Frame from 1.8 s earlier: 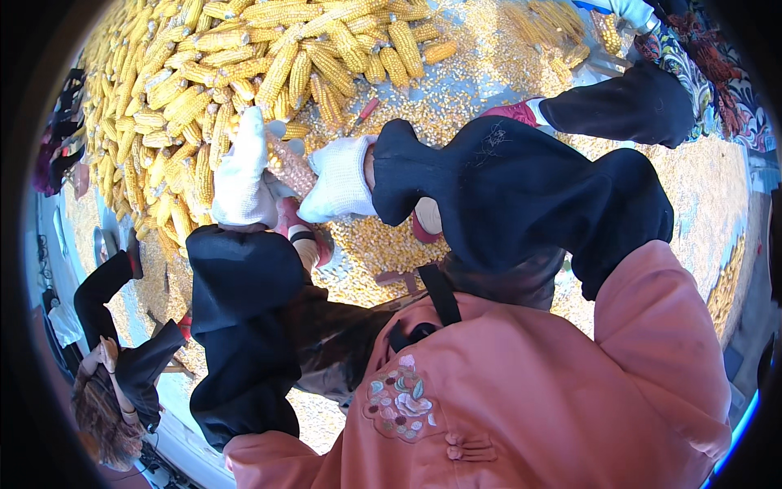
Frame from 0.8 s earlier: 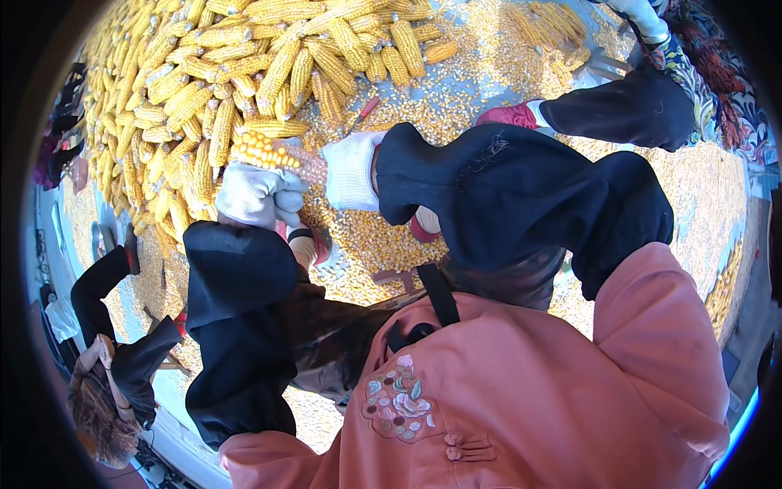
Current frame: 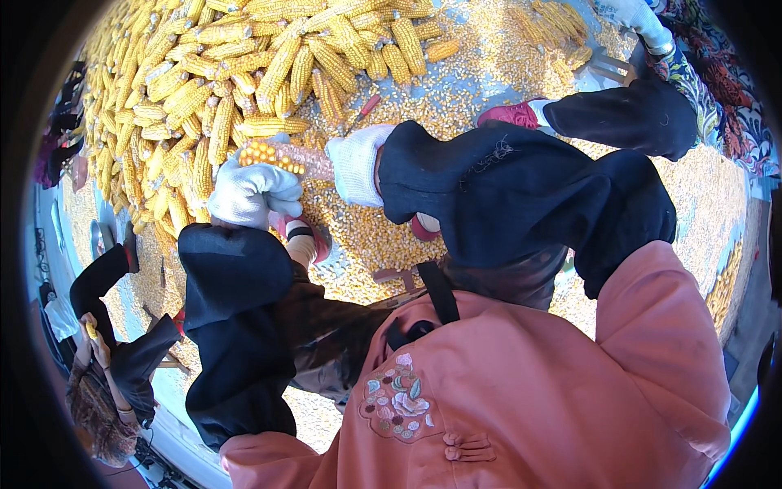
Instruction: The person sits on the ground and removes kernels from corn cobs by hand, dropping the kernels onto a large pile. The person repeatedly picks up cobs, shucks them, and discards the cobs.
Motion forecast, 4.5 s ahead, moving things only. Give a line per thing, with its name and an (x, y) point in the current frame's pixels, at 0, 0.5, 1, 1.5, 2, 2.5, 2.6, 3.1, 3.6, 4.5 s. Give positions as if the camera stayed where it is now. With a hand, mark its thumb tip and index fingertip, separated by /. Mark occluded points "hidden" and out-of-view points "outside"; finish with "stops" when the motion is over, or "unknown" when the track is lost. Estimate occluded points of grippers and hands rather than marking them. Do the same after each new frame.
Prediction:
mostly shelled pink corn cob: (299, 161) (300, 152) (301, 162) (297, 157) (297, 164) (298, 162) (296, 172) (316, 183) (307, 192) (272, 161)
left hand: (278, 179)/(281, 148) (276, 176)/(276, 145) (270, 177)/(277, 142) (257, 176)/(265, 141) (256, 181)/(266, 143) (275, 177)/(267, 128) (282, 188)/(275, 141) (306, 189)/(294, 175) (292, 160)/(284, 171) (272, 159)/(286, 141)
right hand: (372, 185)/(363, 177) (369, 178)/(359, 169) (364, 180)/(359, 174) (370, 176)/(362, 168) (369, 184)/(359, 175) (375, 185)/(363, 176) (373, 190)/(361, 181) (366, 193)/(367, 184) (383, 197)/(369, 186) (303, 206)/(329, 170)

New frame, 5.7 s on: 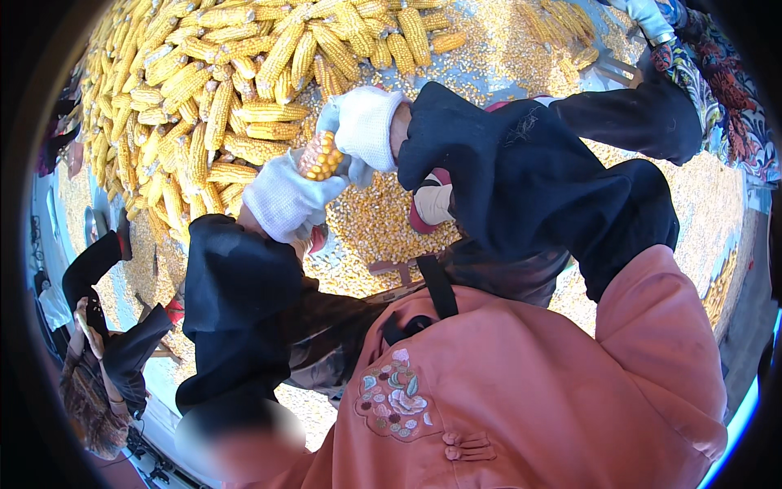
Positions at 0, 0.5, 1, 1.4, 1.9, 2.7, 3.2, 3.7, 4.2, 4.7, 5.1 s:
mostly shelled pink corn cob: (318, 159) (325, 192) (320, 206) (325, 193) (323, 189) hidden hidden (334, 204) (333, 199) (332, 196) (325, 172)
left hand: (345, 179)/(341, 171) (339, 221)/(338, 209) (344, 230)/(342, 221) (352, 230)/(346, 213) unknown
right hand: (348, 165)/(333, 146) (359, 178)/(334, 164) (337, 202)/(330, 195) (326, 185)/(332, 184) (312, 186)/(341, 184) (367, 207)/(328, 199) (341, 215)/(330, 199) (318, 203)/(348, 208) (340, 214)/(344, 200) (321, 179)/(324, 169) (340, 138)/(315, 120)

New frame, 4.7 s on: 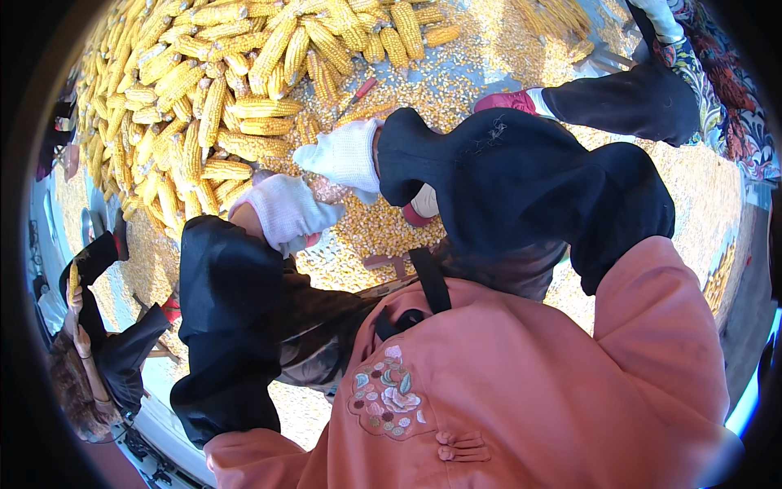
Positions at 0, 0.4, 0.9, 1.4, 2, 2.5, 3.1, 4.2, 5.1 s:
mostly shelled pink corn cob: (325, 188) (317, 165) (293, 101) (584, 115) hidden hidden hidden hidden hidden
yellow corn ear with a stripped groove: (307, 130) (307, 130) (307, 130) (307, 130) (307, 130) (307, 130) (307, 130) (341, 171) (373, 128)
left hand: (328, 208)/(310, 206) (324, 202)/(307, 200) (272, 161)/(260, 183) (266, 145)/(258, 165) (225, 188)/(222, 206) (237, 172)/(229, 175) (319, 171)/(319, 167) (369, 197)/(368, 187) (390, 234)/(379, 236)
right hand: (314, 171)/(317, 162) (332, 131)/(307, 114) (336, 76)/(315, 64) (613, 119)/(612, 117) (575, 136)/(569, 148) (542, 100)/(528, 86) (383, 139)/(385, 138) (360, 137)/(385, 144) (435, 134)/(430, 128)

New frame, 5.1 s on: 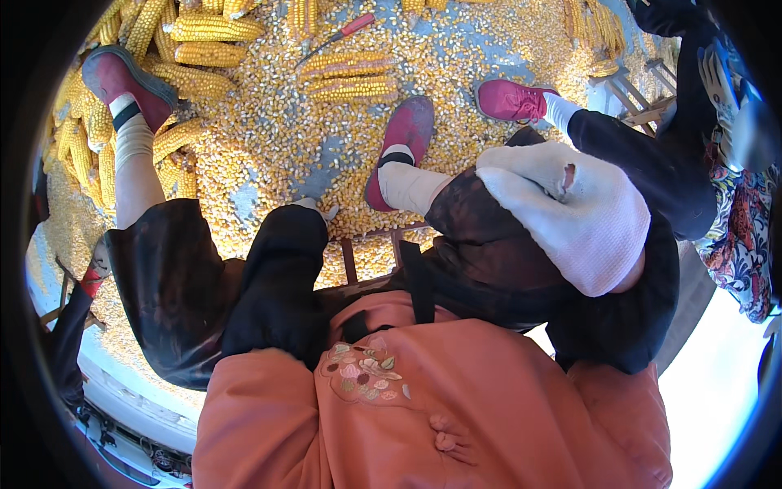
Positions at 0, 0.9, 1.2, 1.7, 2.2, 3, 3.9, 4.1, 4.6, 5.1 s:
yellow corn ear with a stripped groove: (347, 65) (347, 65) (347, 65) (347, 65) (347, 65) (355, 61) (305, 101) (312, 95) (264, 85) (250, 263)
left hand: (340, 207)/(325, 204) (327, 116)/(321, 120) (312, 175)/(306, 170) (264, 127)/(257, 133) (282, 70)/(282, 57) (347, 75)/(334, 66) (320, 108)/(321, 104) (316, 93)/(322, 87) (290, 117)/(292, 70) unknown
right hand: (505, 198)/(494, 175) (507, 190)/(498, 188) (504, 178)/(487, 177) (489, 166)/(477, 171) (489, 172)/(464, 155) (474, 189)/(480, 186) (480, 183)/(487, 193) (470, 186)/(483, 191) (332, 187)/(364, 104) (426, 224)/(328, 274)

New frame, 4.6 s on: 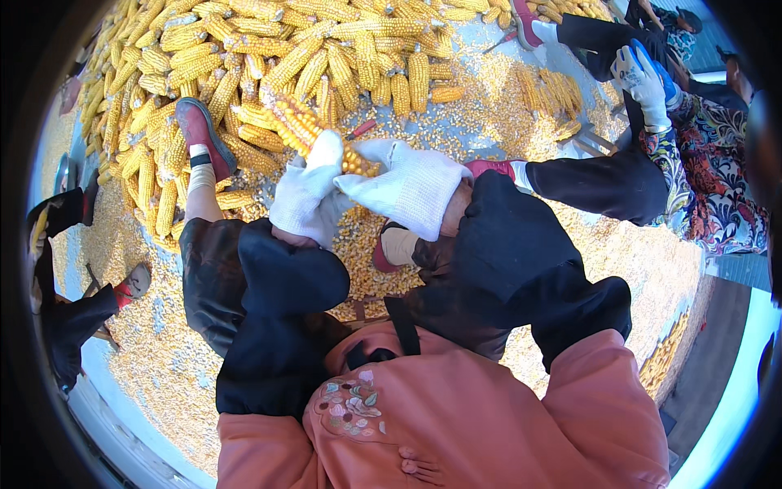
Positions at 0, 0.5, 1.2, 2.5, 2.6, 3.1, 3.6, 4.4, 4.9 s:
yellow corn ear with a stripped groove: (318, 138) (307, 172) (273, 174) (292, 180) (295, 187) (302, 186) (314, 198) (313, 208) (313, 212)
left hand: (328, 156)/(329, 138) (247, 109)/(263, 98) (237, 109)/(258, 111) (252, 109)/(272, 124) (260, 108)/(282, 126) (265, 110)/(291, 127) (291, 124)/(318, 133) (290, 125)/(310, 129) (291, 123)/(315, 146)
right hand: (344, 184)/(364, 158) (365, 146)/(337, 198) (328, 202)/(321, 164) (325, 222)/(313, 178) (333, 217)/(316, 182) (338, 204)/(330, 184) (336, 193)/(331, 173) (324, 201)/(315, 187) (313, 207)/(313, 191)

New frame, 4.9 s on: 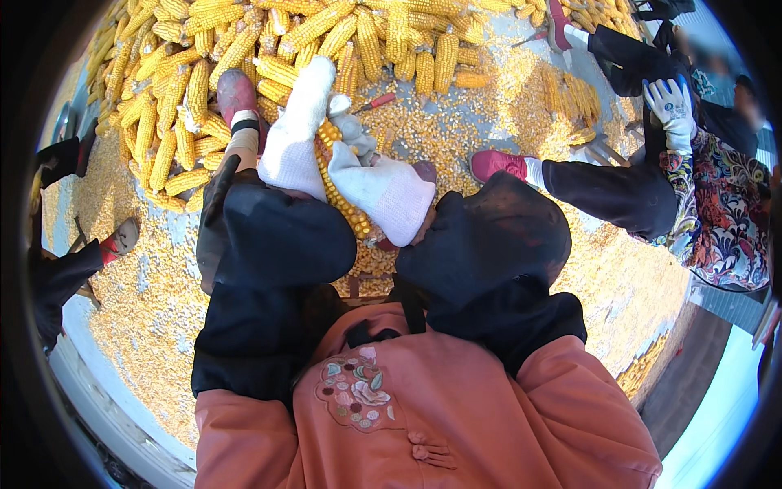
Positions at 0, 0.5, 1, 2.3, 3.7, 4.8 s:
yellow corn ear with a stripped groove: (337, 176) (343, 177) (341, 153) (385, 201) (370, 193) (325, 181)
left hand: (322, 75)/(343, 105) (312, 73)/(336, 102) (282, 65)/(346, 77) (376, 121)/(394, 114) (341, 84)/(381, 100) (304, 158)/(324, 141)
right hand: (329, 172)/(330, 155) (369, 165)/(369, 151) (349, 192)/(361, 196) (360, 223)/(350, 246) (331, 213)/(342, 253) (368, 186)/(354, 174)

